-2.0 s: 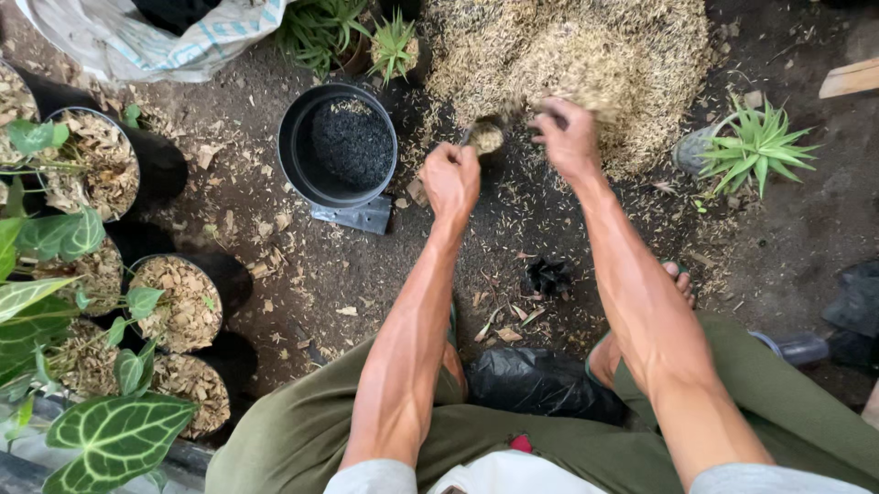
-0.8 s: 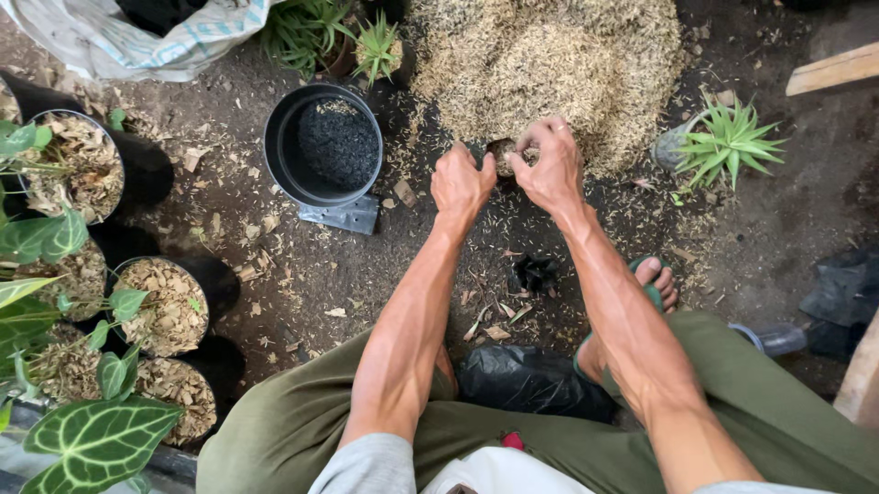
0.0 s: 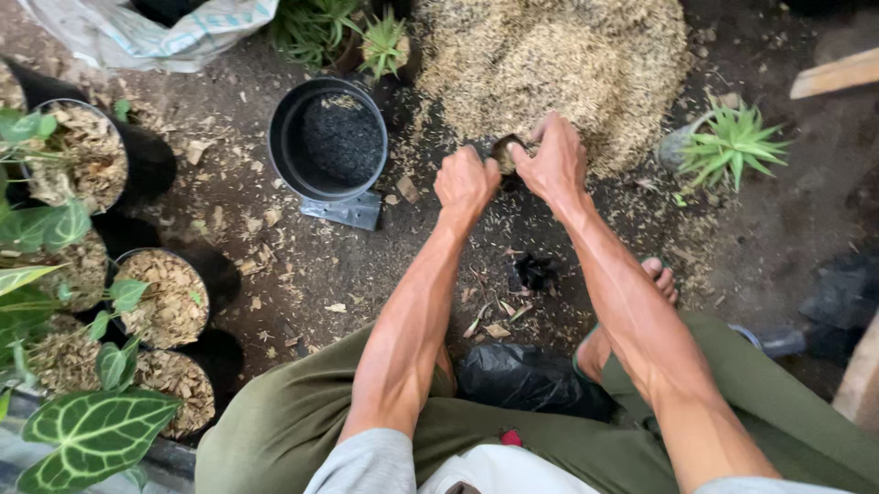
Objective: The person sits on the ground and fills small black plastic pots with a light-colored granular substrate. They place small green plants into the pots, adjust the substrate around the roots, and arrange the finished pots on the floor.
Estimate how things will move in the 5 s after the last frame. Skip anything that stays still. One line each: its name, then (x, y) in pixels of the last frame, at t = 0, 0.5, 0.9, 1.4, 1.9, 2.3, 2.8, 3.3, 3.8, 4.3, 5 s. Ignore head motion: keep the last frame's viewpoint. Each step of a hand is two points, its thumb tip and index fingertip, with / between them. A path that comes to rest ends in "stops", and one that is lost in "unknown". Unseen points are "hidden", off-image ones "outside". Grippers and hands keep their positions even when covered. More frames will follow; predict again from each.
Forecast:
left hand: (486, 162)/(476, 168) (498, 181)/(508, 175) (518, 187)/(507, 172) (532, 168)/(507, 149) (527, 165)/(507, 158) (533, 172)/(508, 159) (541, 185)/(506, 160) (510, 184)/(490, 168) (509, 190)/(491, 172) (515, 176)/(493, 167) (480, 166)/(477, 183)
right hand: (516, 147)/(537, 141) (542, 176)/(522, 159) (539, 124)/(528, 124) outside (482, 15)/outside (578, 2)/(569, 2) (552, 53)/(566, 27) (564, 90)/(577, 75) (522, 156)/(508, 141) (567, 83)/(555, 76) (564, 84)/(559, 75)

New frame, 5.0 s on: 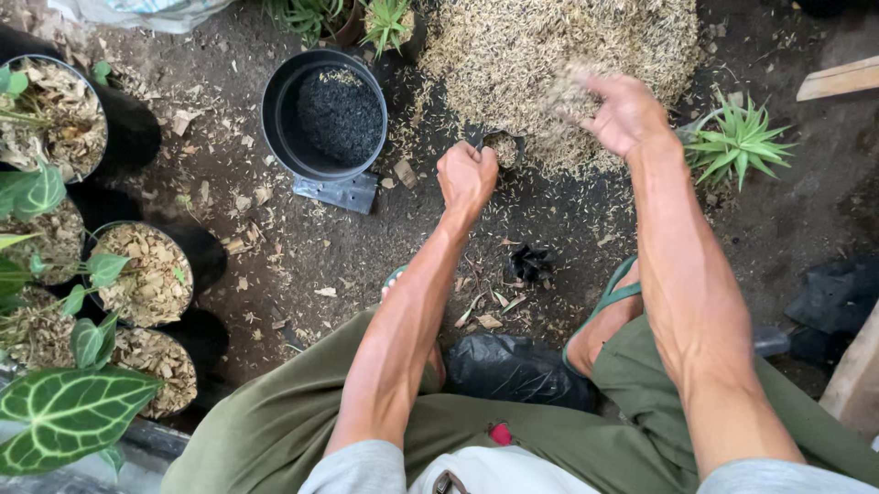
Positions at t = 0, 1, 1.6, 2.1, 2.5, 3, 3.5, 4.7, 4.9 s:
left hand: (482, 153)/(478, 171) (500, 167)/(489, 143) (499, 170)/(485, 146) (512, 177)/(492, 146) (493, 171)/(501, 170) (492, 168)/(503, 169) (502, 176)/(504, 172) (487, 148)/(462, 148) (495, 147)/(478, 143)
right hand: (575, 73)/(569, 63) (524, 156)/(521, 150) (509, 147)/(496, 138) (540, 155)/(511, 138) (540, 171)/(517, 153) (535, 164)/(522, 148) (516, 147)/(506, 135) (511, 156)/(515, 155) (514, 147)/(519, 151)

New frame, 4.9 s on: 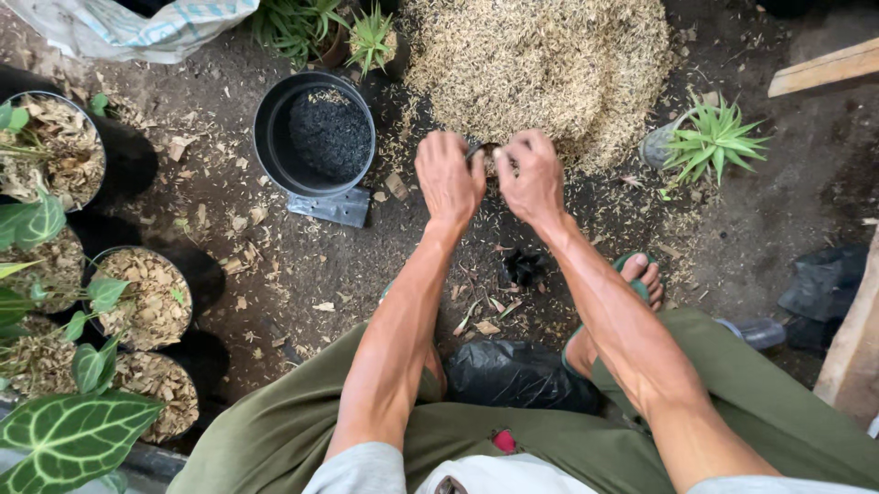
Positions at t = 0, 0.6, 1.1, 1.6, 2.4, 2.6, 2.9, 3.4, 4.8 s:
tiny green seedling: (629, 180) (630, 181) (603, 166) (507, 157) (489, 148) (487, 145) (480, 153) (485, 155) hidden
left hand: (480, 153)/(463, 150) (499, 186)/(495, 177) (505, 181)/(491, 180) (480, 136)/(482, 125) (481, 142)/(484, 129) (481, 147)/(484, 132) (478, 156)/(477, 142) (480, 157)/(483, 149) (484, 162)/(485, 152)
right hand: (499, 152)/(504, 156) (644, 179)/(630, 188) (609, 161)/(606, 167) (523, 152)/(521, 147) (526, 126)/(518, 116) (526, 131)/(519, 122) (525, 136)/(520, 128) (523, 138)/(519, 129) (518, 103)/(543, 50)

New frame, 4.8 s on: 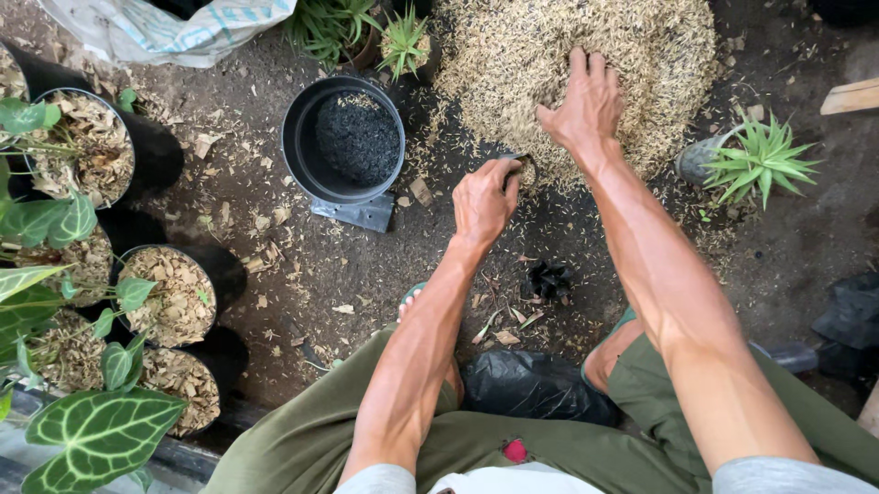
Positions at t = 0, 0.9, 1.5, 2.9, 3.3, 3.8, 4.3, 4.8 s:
right hand: (551, 112)/(581, 59) (601, 49)/(596, 43) (549, 101)/(543, 69) (551, 156)/(549, 141) (536, 170)/(522, 156) (536, 180)/(532, 166) (550, 185)/(532, 182) (533, 182)/(532, 163)

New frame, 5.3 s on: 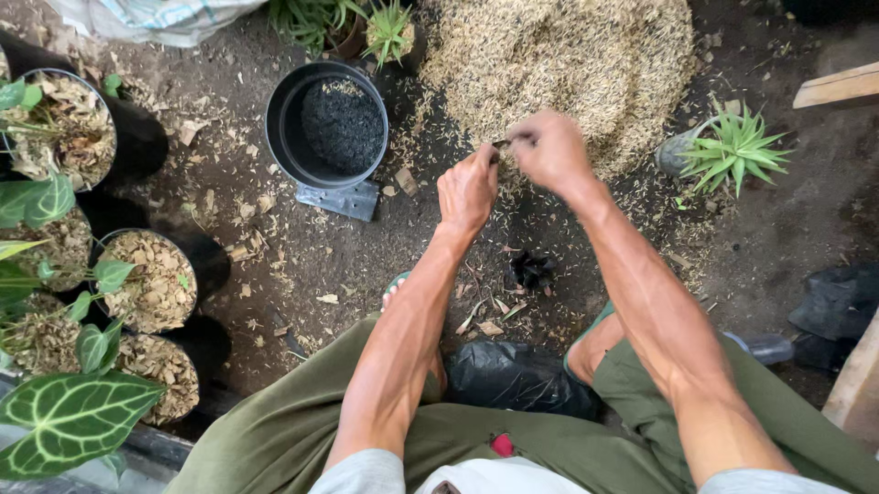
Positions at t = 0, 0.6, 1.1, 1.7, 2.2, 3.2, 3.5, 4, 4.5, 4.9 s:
left hand: (494, 162)/(490, 158) (494, 162)/(493, 156) (492, 164)/(486, 146) (492, 167)/(480, 141) (491, 168)/(470, 133) (489, 160)/(493, 141) (492, 162)/(492, 139) (482, 156)/(467, 154) (479, 163)/(465, 172) (480, 166)/(470, 175)
right hand: (515, 149)/(510, 144) (552, 107)/(561, 89) (553, 126)/(548, 118) (525, 150)/(501, 140) (522, 147)/(494, 151) (539, 161)/(518, 154) (533, 171)/(518, 158) (516, 170)/(523, 185) (514, 172)/(522, 180) (515, 171)/(523, 176)

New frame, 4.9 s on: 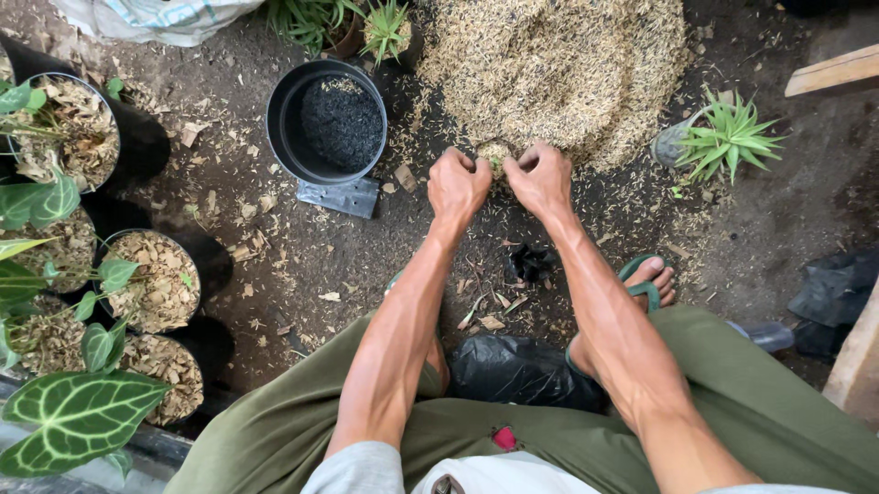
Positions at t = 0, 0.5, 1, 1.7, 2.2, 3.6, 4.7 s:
left hand: (477, 160)/(468, 170) (497, 172)/(482, 138) (496, 168)/(479, 126) (496, 167)/(480, 135) (495, 168)/(493, 146) (491, 167)/(492, 144) (488, 171)/(490, 146)
right hand: (512, 165)/(521, 170) (525, 143)/(524, 148) (545, 108)/(560, 74) (577, 96)/(567, 87) (519, 157)/(511, 141) (528, 157)/(511, 149) (514, 158)/(514, 158)

